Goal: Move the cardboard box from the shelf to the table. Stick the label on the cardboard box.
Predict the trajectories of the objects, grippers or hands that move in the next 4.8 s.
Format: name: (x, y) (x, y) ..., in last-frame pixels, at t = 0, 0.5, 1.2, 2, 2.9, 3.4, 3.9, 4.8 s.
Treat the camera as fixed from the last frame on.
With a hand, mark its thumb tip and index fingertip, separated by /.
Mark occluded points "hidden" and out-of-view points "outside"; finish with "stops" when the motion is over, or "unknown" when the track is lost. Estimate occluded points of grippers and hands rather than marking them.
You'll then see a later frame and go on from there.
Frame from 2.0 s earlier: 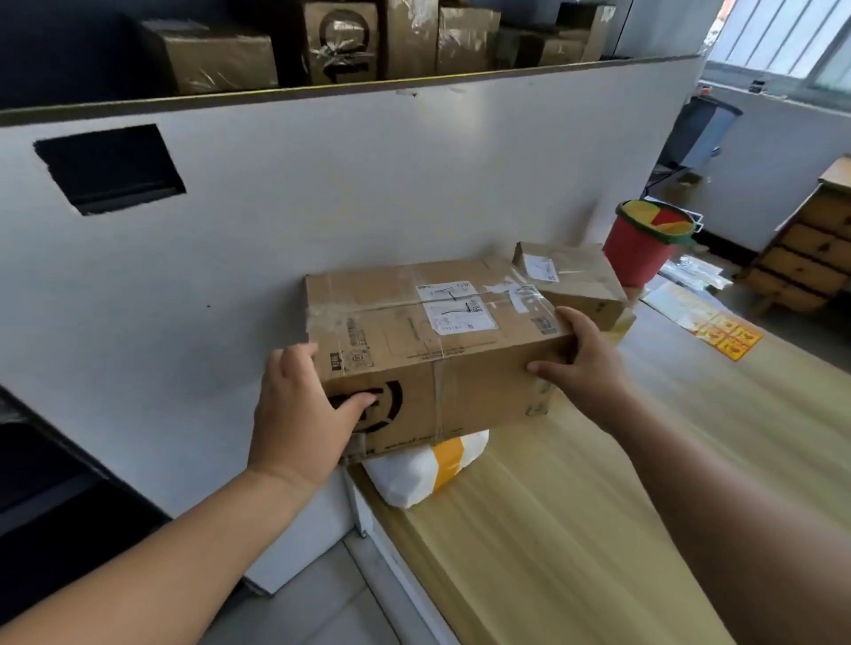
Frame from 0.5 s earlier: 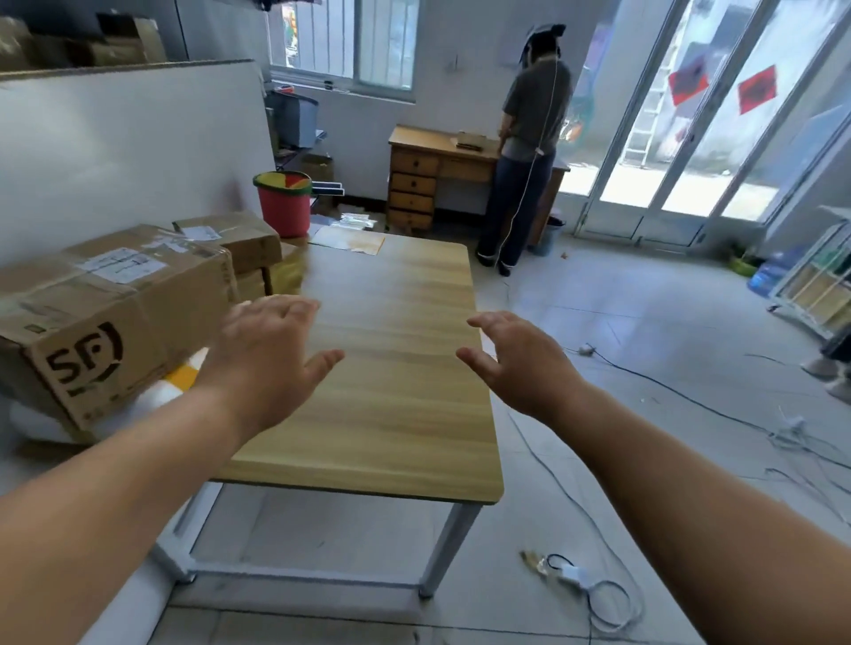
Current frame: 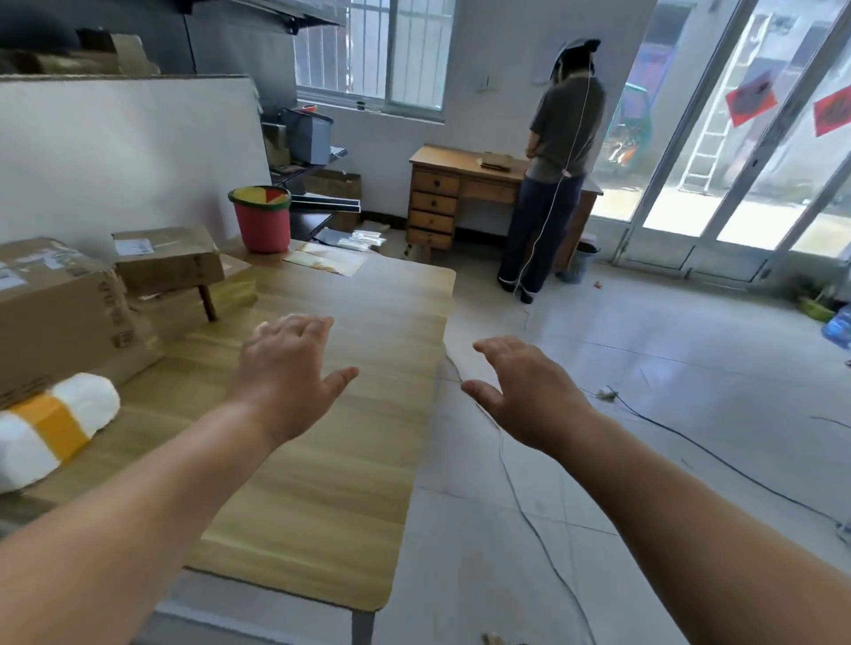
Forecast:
small cardboard box with headphone drawing: (168, 258) (168, 258) (168, 258) (168, 258) (185, 255) (271, 283) (324, 313) (331, 318)
left hand: (356, 366)/(328, 312) (413, 321)/(380, 277) (317, 261)/(279, 240) (231, 248)/(184, 235) (162, 250)/(119, 250) (255, 254)/(244, 242) (330, 289)/(313, 286) (357, 229)/(331, 211)
right hand: (461, 380)/(473, 337) (481, 326)/(482, 289) (371, 253)/(370, 228) (234, 239)/(230, 234) (216, 232)/(213, 221) (311, 271)/(309, 269) (354, 278)/(341, 269) (360, 242)/(347, 234)

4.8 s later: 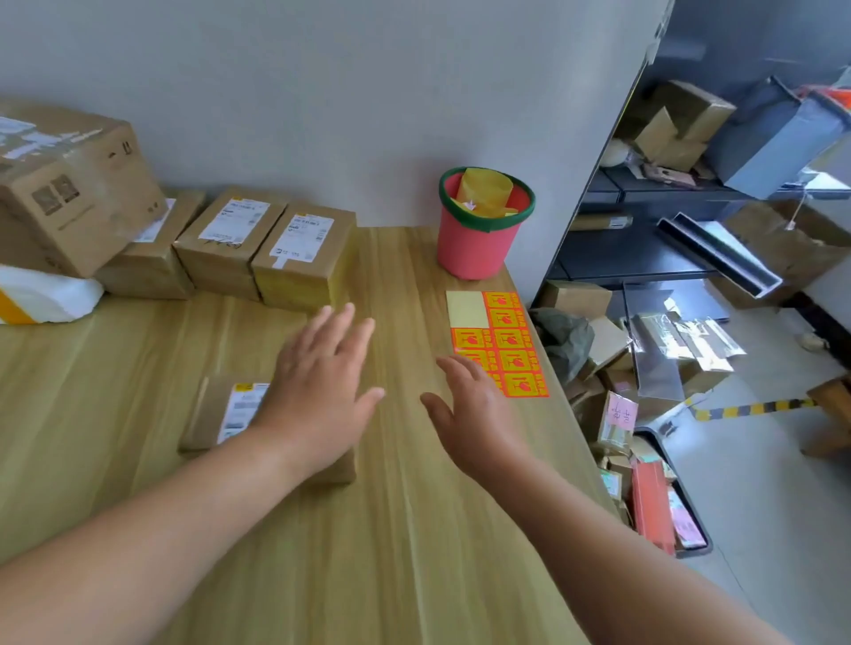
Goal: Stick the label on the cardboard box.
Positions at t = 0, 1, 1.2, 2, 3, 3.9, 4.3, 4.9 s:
sheet of red and yellow fragile stickers: (496, 342) (505, 349) (510, 345) (456, 275) (383, 266) (372, 269) (403, 308) (450, 331)
left hand: (384, 374)/(367, 302) (526, 413)/(510, 367) (528, 413)/(514, 370) (407, 278)/(391, 263) (304, 224)/(299, 204) (383, 169)/(389, 174) (387, 197)/(400, 193) (457, 228)/(462, 221)
right hand: (423, 390)/(438, 353) (540, 385)/(555, 370) (558, 380)/(555, 354) (529, 300)/(531, 260) (451, 174)/(451, 158) (358, 154)/(369, 143) (402, 169)/(384, 168) (468, 206)/(456, 213)

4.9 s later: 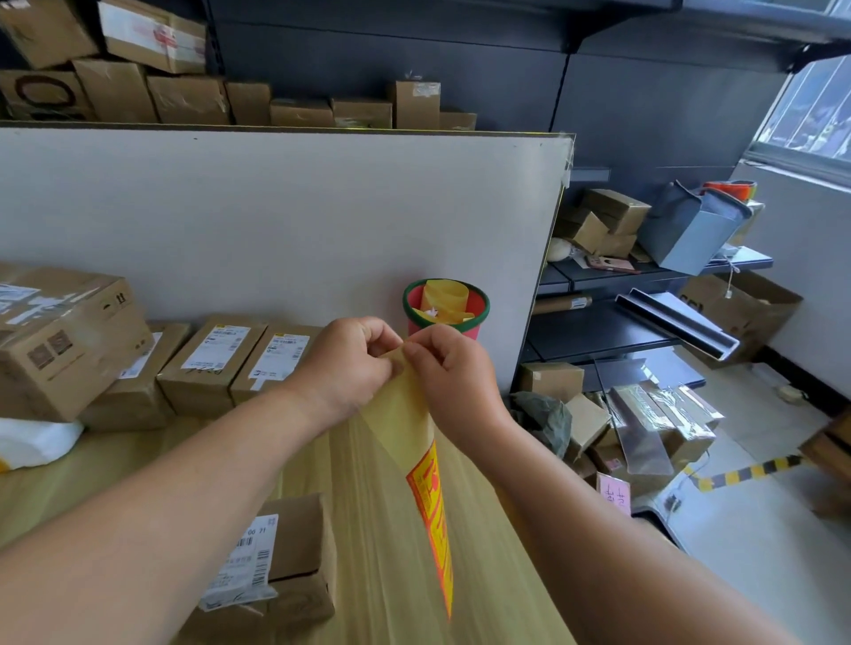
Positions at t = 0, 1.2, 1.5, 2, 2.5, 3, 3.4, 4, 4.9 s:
sheet of red and yellow fragile stickers: (414, 446) (471, 397) (459, 380) (456, 401) (456, 391) (446, 379) (427, 384) (349, 432) (114, 506)
single red and yellow fragile label: hidden hidden hidden (466, 354) (487, 356) (503, 348) (482, 354) (386, 389) (253, 428)
left hand: (403, 360)/(404, 358) (447, 383)/(450, 377) (427, 388)/(438, 385) (424, 394)/(437, 389) (425, 399)/(439, 395) (416, 405)/(426, 397) (387, 399)/(386, 396) (327, 389)/(316, 396) (234, 420)/(233, 425)
right hand: (409, 343)/(400, 350) (449, 368)/(452, 376) (458, 359)/(461, 369) (484, 345)/(480, 350) (508, 346)/(505, 349) (533, 340)/(528, 342) (503, 351)/(501, 355) (406, 385)/(401, 390) (257, 468)/(260, 467)

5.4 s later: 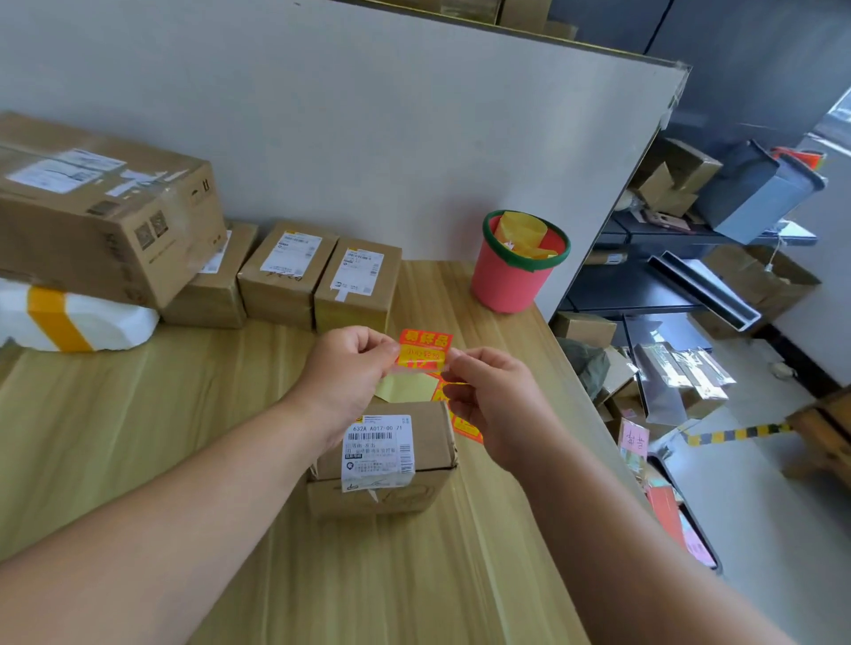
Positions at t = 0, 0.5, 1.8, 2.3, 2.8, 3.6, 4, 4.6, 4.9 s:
single red and yellow fragile label: (423, 352) (439, 394) (431, 431) stops
left hand: (394, 341)/(399, 354) (398, 370)/(399, 361) (409, 449)/(402, 393) (410, 448)/(402, 394) (409, 449)/(403, 393) (404, 451)/(400, 395) (428, 420)/(425, 401) (439, 454)/(414, 386) (429, 428)/(418, 385)
right hand: (443, 353)/(444, 366) (456, 382)/(457, 393) (447, 413)/(450, 427) (448, 414)/(452, 427) (449, 419)/(454, 429) (445, 421)/(457, 431) (433, 432)/(429, 411) (437, 475)/(429, 401) (434, 433)/(427, 396)

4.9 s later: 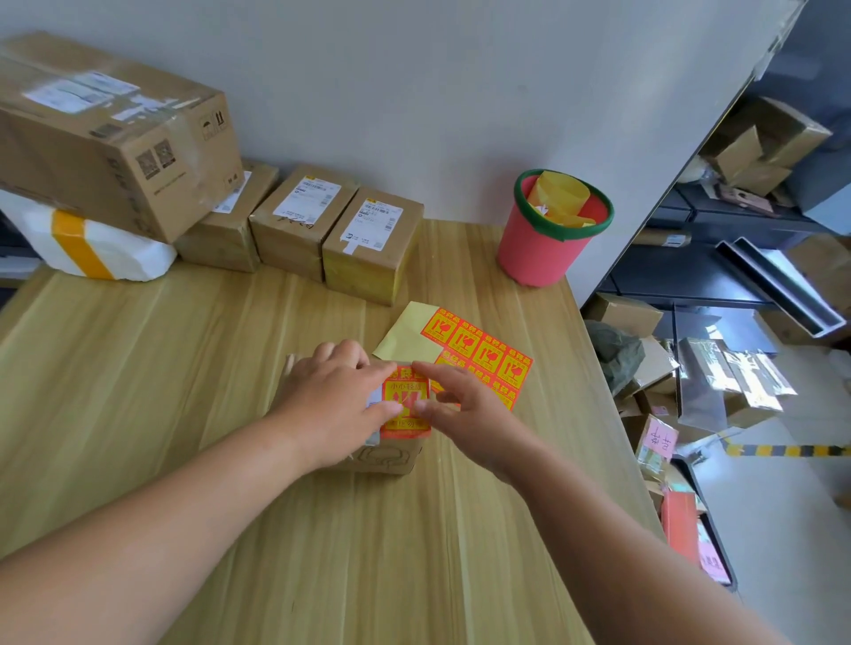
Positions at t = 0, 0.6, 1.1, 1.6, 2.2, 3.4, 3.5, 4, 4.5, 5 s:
small cardboard box with headphone drawing: (366, 426) (366, 426) (366, 426) (366, 426) (370, 406) (485, 240) (483, 236) (473, 228) stops
single red and yellow fragile label: (406, 400) (406, 397) (509, 207) stops
small cardboard box with yellow tape and white shipping label: (372, 242) (372, 242) (372, 242) (372, 242) (372, 242) (372, 242) (372, 242) (372, 242) (372, 242) (364, 258)
left hand: (403, 393)/(401, 347) (407, 418)/(396, 345) (404, 417)/(389, 339) (402, 404)/(394, 330) (399, 405)/(394, 330) (499, 242)/(502, 187) (494, 236)/(497, 183) (486, 217)/(475, 173) (379, 250)/(356, 219) (349, 296)/(333, 266)
right hand: (410, 400)/(410, 360) (403, 422)/(416, 358) (409, 419)/(420, 355) (419, 389)/(423, 344) (418, 399)/(424, 349) (521, 251)/(536, 211) (515, 249)/(530, 211) (499, 255)/(518, 215) (407, 269)/(422, 237) (357, 307)/(368, 287)

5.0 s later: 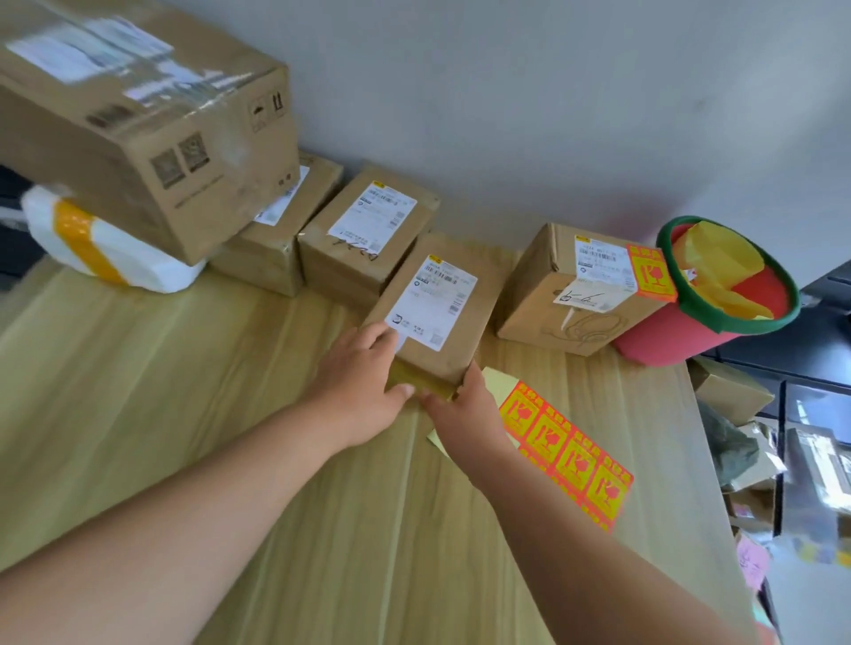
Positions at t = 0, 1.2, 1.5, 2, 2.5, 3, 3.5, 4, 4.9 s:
sheet of red and yellow fragile stickers: (545, 442) (545, 442) (545, 442) (545, 442) (525, 463) (526, 470) (602, 520) (528, 635) outside
small cardboard box with yellow tape and white shipping label: (437, 313) (359, 497) (357, 523) stops
left hand: (414, 379)/(397, 327) (298, 598)/(280, 505) (345, 602)/(303, 488) (542, 567)/(539, 484) (554, 585)/(538, 496) (555, 610)/(557, 518) (539, 475)/(553, 427) (635, 619)/(617, 621) outside
right hand: (422, 392)/(440, 361) (370, 612)/(407, 549) (420, 599)/(466, 534) (591, 494)/(619, 473) (587, 501)/(609, 468) (577, 530)/(568, 507) (715, 604)/(699, 571) (646, 617)/(669, 581) (693, 607)/(650, 630)

